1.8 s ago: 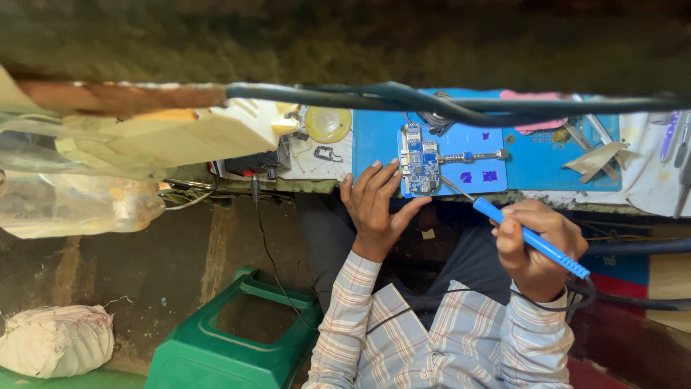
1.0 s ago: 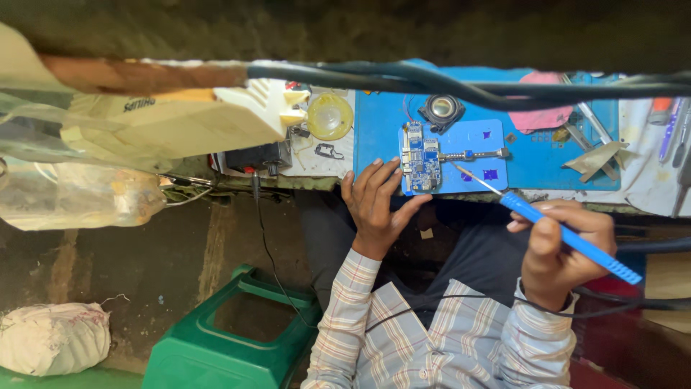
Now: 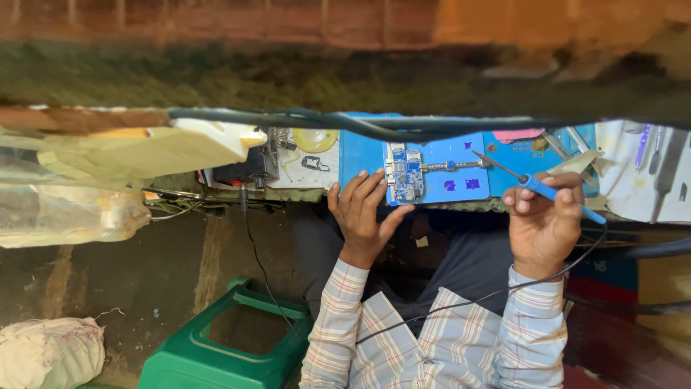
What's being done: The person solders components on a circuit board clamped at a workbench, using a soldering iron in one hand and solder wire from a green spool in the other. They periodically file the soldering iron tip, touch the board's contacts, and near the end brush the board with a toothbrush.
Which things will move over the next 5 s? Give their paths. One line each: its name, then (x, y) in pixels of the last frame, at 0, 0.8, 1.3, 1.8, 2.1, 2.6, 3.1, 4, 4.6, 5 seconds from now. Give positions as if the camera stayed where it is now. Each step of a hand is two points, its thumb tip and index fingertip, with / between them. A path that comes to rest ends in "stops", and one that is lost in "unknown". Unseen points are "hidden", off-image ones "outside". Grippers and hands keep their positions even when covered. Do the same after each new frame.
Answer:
blue soldering iron: (539, 188) (545, 190) (541, 190) (561, 230) (580, 253) (583, 133) (601, 177) (612, 179) (604, 176) (619, 221)
left hand: (411, 207)/(383, 185) (420, 206)/(393, 184) (417, 205)/(390, 182) (425, 197)/(400, 175) (433, 192)/(409, 170) (452, 182)/(428, 158) outside outside (430, 105)/(420, 112) (478, 228)/(488, 219)
right hand: (567, 195)/(549, 198) (574, 191)/(554, 197) (569, 192)/(552, 199) (597, 231)/(577, 236) (618, 254)/(599, 243) (615, 170)/(594, 160) (621, 187)/(604, 169) (628, 183)/(609, 167) (621, 186)/(603, 168) (574, 258)/(593, 225)

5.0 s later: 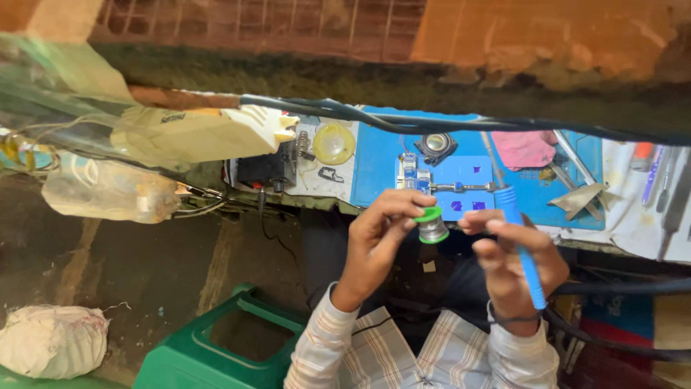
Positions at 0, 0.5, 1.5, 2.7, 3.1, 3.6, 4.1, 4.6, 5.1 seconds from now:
blue soldering iron: (513, 218) (484, 239) (463, 268) (473, 235) (493, 248) (449, 222) stops
green solder wire spool: (431, 225) (436, 243) (419, 260) (387, 249) (362, 178) (360, 185) stops
left hand: (414, 219)/(419, 211) (415, 250)/(418, 238) (407, 276)/(405, 240) (385, 266)/(372, 237) (360, 190)/(350, 168) (355, 194)/(342, 172) stops
right hand: (480, 245)/(496, 222) (439, 263)/(461, 247) (409, 288)/(436, 281) (437, 257)/(455, 259) (503, 255)/(493, 240) (469, 231)/(461, 229) stops

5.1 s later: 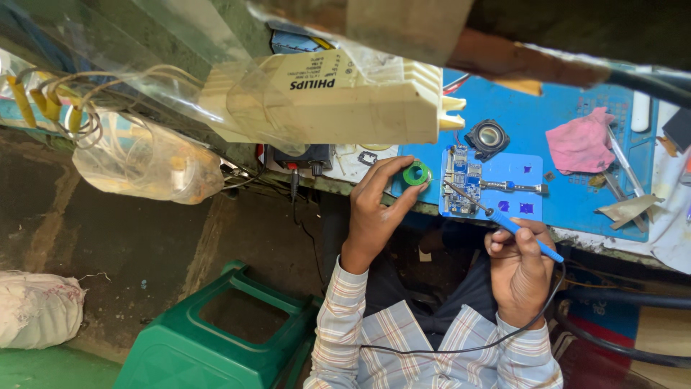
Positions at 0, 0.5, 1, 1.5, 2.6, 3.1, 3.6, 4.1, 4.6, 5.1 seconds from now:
blue soldering iron: (503, 221) (504, 221) (502, 219) (508, 217) (554, 294) (537, 260) (537, 254) (533, 256) (530, 248) (532, 247)
left hand: (419, 186)/(408, 159) (420, 185)/(407, 155) (419, 185)/(405, 156) (417, 182)/(404, 152) (563, 312)/(568, 306) (540, 272)/(542, 270) (540, 264)/(545, 265) (538, 264)/(538, 271) (534, 258)/(535, 266) (535, 257)/(536, 263)
right hand: (526, 234)/(518, 225) (526, 232)/(519, 224) (525, 229)/(518, 222) (535, 232)/(524, 227) (536, 317)/(571, 328) (573, 304)/(584, 303) (616, 286)/(623, 283) outside outside outside

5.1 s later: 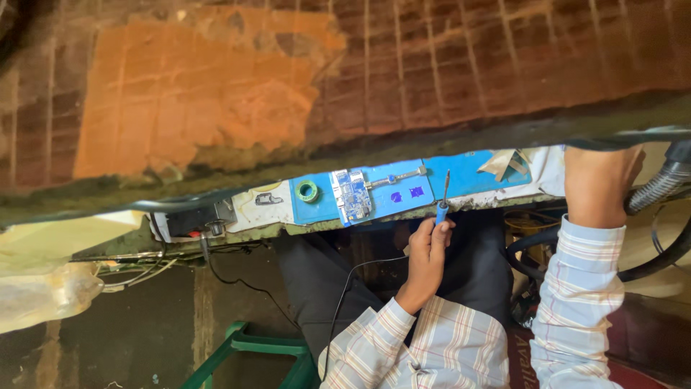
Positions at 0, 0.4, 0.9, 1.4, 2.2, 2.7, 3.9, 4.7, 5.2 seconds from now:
flat metal file: hidden hidden (610, 272) (467, 188) (474, 193) (468, 207) (465, 178) (470, 175) (457, 194)
right hand: (582, 125)/(605, 101) (580, 154)/(588, 133) (590, 298)/(561, 283) (481, 213)/(465, 228) (488, 217)/(484, 225) (467, 243)/(480, 214) (480, 217)/(483, 188) (481, 221)/(484, 186) (467, 229)/(472, 201)

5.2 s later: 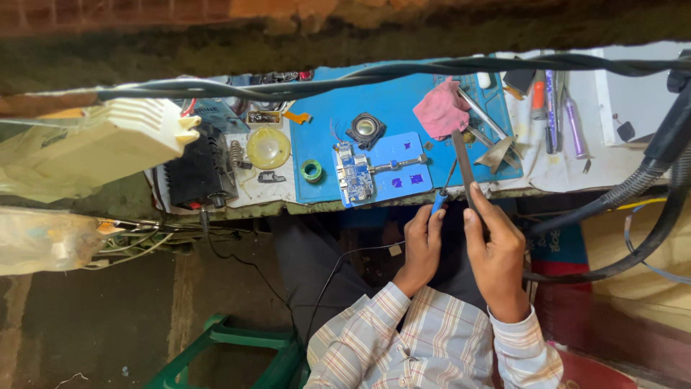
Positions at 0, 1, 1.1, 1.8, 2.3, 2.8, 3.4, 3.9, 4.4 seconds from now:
flat metal file: (466, 173) (491, 161) (475, 175) (474, 145) (457, 168) (464, 174) (462, 174) (483, 147) (459, 175)
right hand: (469, 212)/(476, 185) (491, 196)/(490, 171) (477, 210)/(488, 184) (477, 193)/(479, 162) (466, 207)/(466, 180) (468, 214)/(473, 187) (469, 219)/(471, 189) (478, 195)/(487, 163) (464, 217)/(466, 191)

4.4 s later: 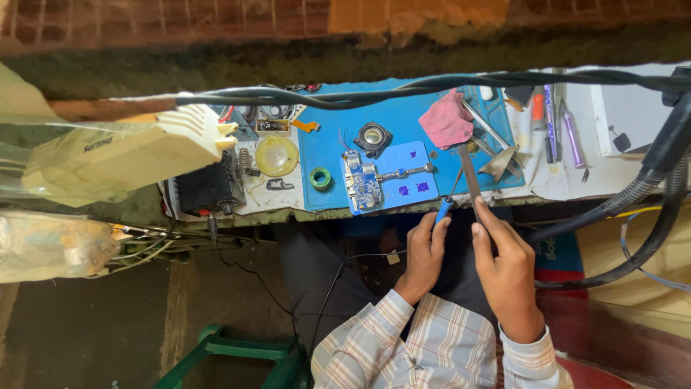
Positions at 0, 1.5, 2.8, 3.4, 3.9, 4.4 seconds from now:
flat metal file: (472, 184) (468, 186) (466, 187) (480, 189) (465, 177) (544, 124)
right hand: (477, 225)/(479, 199) (470, 232)/(475, 202) (467, 230)/(473, 201) (483, 233)/(488, 203) (468, 208)/(471, 183) (546, 156)/(562, 159)

